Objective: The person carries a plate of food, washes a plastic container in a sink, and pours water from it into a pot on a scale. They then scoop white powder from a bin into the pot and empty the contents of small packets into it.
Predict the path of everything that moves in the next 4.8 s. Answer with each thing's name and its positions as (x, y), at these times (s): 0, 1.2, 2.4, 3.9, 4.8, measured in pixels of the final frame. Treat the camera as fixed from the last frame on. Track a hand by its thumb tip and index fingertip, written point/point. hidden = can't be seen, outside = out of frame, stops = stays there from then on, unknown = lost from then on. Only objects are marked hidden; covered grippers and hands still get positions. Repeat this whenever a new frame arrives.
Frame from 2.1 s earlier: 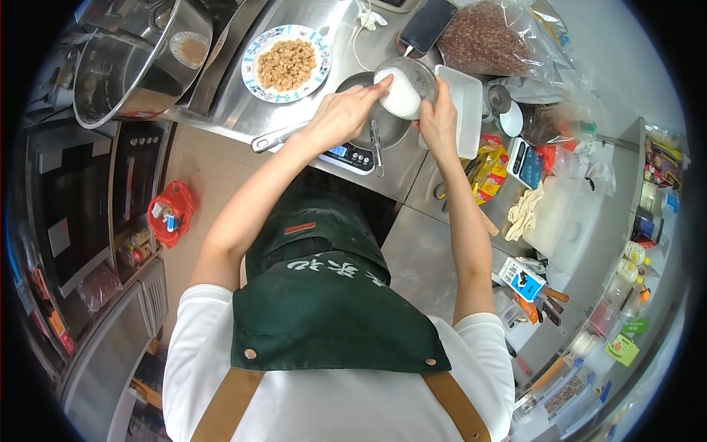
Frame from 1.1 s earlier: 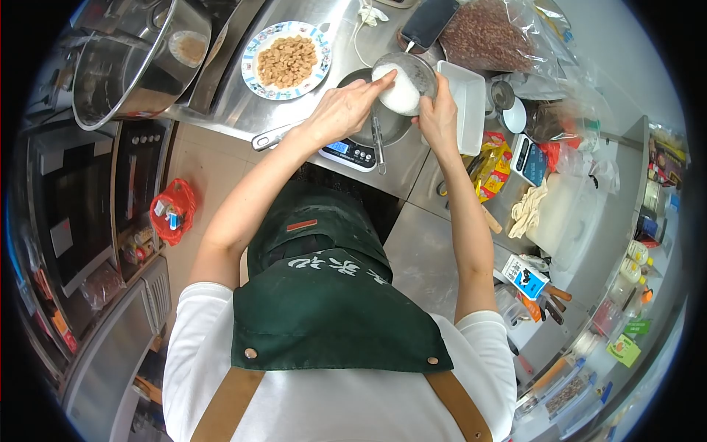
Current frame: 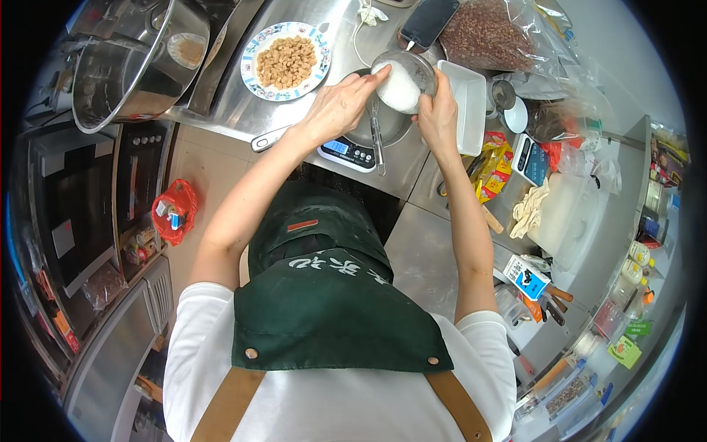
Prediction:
strip of yellow and red packets: (492, 167) (492, 167) (492, 167) (488, 163) (491, 205)
left hand: (358, 96)/(388, 67) (357, 93)/(380, 62) (351, 115)/(376, 86) (395, 125)/(415, 115) (521, 207)/(522, 204)
right hand: (428, 98)/(430, 70) (428, 102)/(428, 81) (568, 244)/(570, 252) (492, 162)/(498, 168) (533, 227)/(541, 209)

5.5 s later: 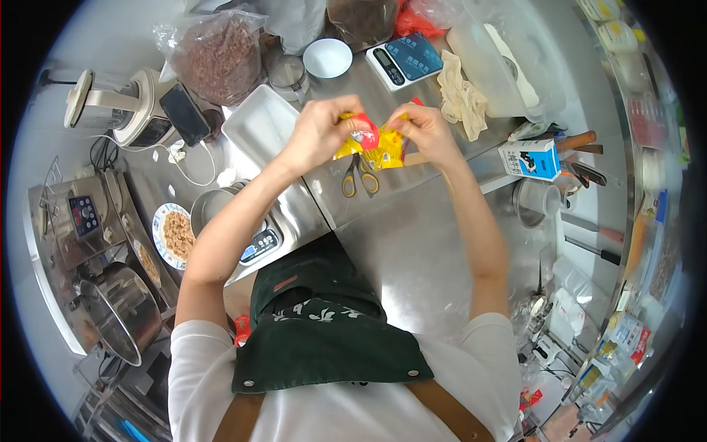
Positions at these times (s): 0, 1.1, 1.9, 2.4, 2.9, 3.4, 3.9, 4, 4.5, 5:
strip of yellow and red packets: (389, 146) (395, 116) stops
single yellow and red packet: (358, 135) (285, 233) (259, 252) (216, 269) (210, 271) (214, 264) (212, 258) (211, 256) (211, 246) (211, 243)
scissors with yellow and grey handles: (357, 168) (357, 168) (352, 170) (349, 172) (348, 219) (241, 275) (223, 274) (222, 272) (217, 265) (211, 262)
left hand: (362, 126)/(358, 122) (274, 228)/(272, 224) (256, 253)/(236, 225) (210, 271)/(208, 255) (207, 274)/(205, 261) (209, 268)/(214, 254) (208, 261)/(214, 250) (207, 259)/(214, 248) (208, 248)/(215, 241) (206, 245)/(215, 238)
right hand: (389, 123)/(388, 128) (287, 224)/(290, 217) (258, 244)/(257, 231) (353, 187)/(370, 180) (344, 238)/(346, 215) (266, 299)/(270, 262) (246, 295)/(255, 262) (244, 292)/(254, 260) (238, 280)/(251, 255) (234, 274)/(247, 250)

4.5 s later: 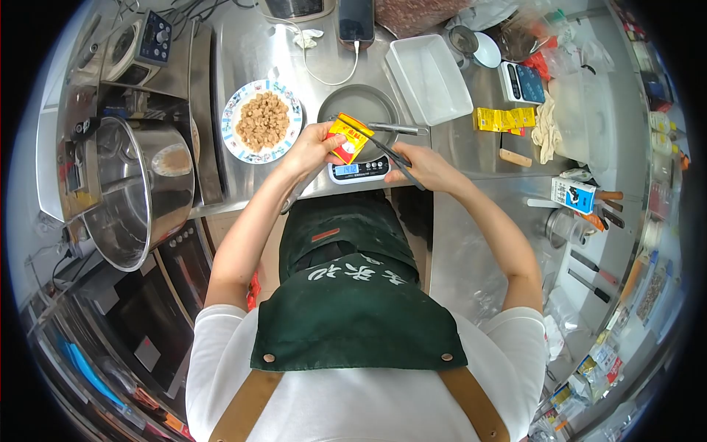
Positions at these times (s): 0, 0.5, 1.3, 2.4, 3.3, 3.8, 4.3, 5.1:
single yellow and red packet: (348, 138) (348, 135) (348, 133) (343, 123) (357, 125) (365, 121) (366, 125) (347, 135)
scissors with yellow and grey handles: (389, 152) (384, 147) (381, 143) (474, 172) (473, 189) stops
left hand: (347, 137)/(353, 135) (346, 134)/(353, 132) (346, 131)/(351, 132) (343, 123)/(345, 121) (344, 125)/(344, 121) (362, 125)/(360, 114) (359, 139)/(359, 136) (339, 148)/(342, 146)
right hand: (384, 183)/(398, 165) (379, 175)/(397, 158) (372, 170)/(391, 156) (471, 178)/(478, 168) (375, 116)/(366, 112) (379, 114)/(377, 110) (365, 108)/(369, 111) (343, 107)/(350, 108)

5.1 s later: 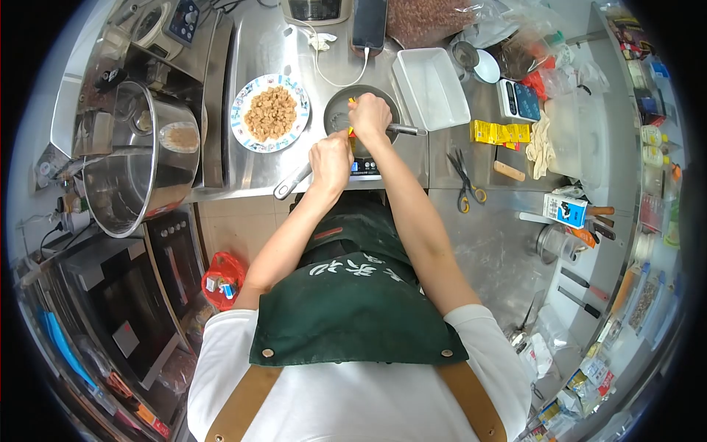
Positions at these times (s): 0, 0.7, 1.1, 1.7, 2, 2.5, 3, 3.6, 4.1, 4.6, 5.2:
single yellow and red packet: (351, 130) (350, 140) (351, 138) (352, 134) (356, 127) (359, 113) (370, 104) (371, 108) (371, 107) (362, 104) (363, 106)
left hand: (343, 139)/(346, 138) (343, 139)/(343, 140) (345, 139)/(346, 141) (345, 131)/(343, 131) (352, 122)/(350, 122) (359, 104)/(356, 108) (352, 105)/(356, 92) (355, 100)/(355, 99) (353, 106)/(355, 101) (342, 99)/(348, 95) (348, 102)/(353, 100)
right hand: (350, 105)/(355, 107) (347, 105)/(351, 107) (351, 104)/(354, 105) (359, 100)/(362, 103) (370, 117)/(367, 111) (372, 122)/(368, 115) (383, 108)/(378, 103) (379, 109)/(376, 104) (382, 110)/(378, 102) (387, 98)/(382, 98) (381, 107)/(375, 103)

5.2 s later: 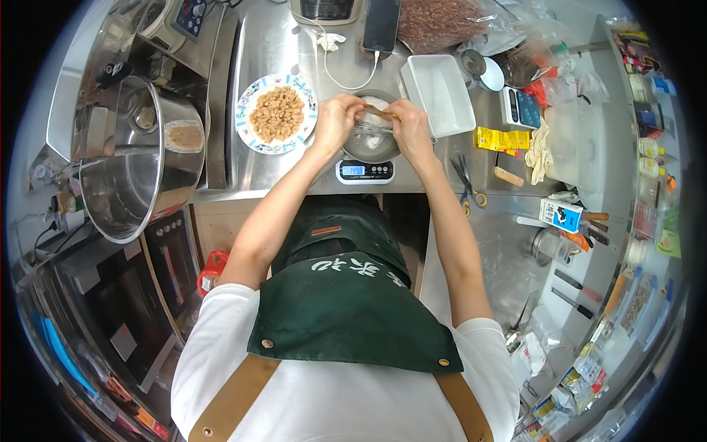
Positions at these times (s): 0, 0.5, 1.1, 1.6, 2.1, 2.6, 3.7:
single yellow and red packet: (377, 112) (381, 112) (375, 115) (376, 113) (379, 108) (383, 105) (212, 297)
left hand: (361, 107)/(366, 105) (365, 109)/(369, 106) (305, 174)/(297, 157) (246, 295)/(241, 286) (253, 329)/(250, 322) (255, 325)/(252, 318) (358, 314)/(359, 311)
right hand: (394, 113)/(389, 110) (391, 115)/(386, 111) (396, 114)/(392, 110) (394, 113)/(396, 110) (393, 115)/(394, 113) (393, 120)/(394, 118) (210, 298)/(211, 293)

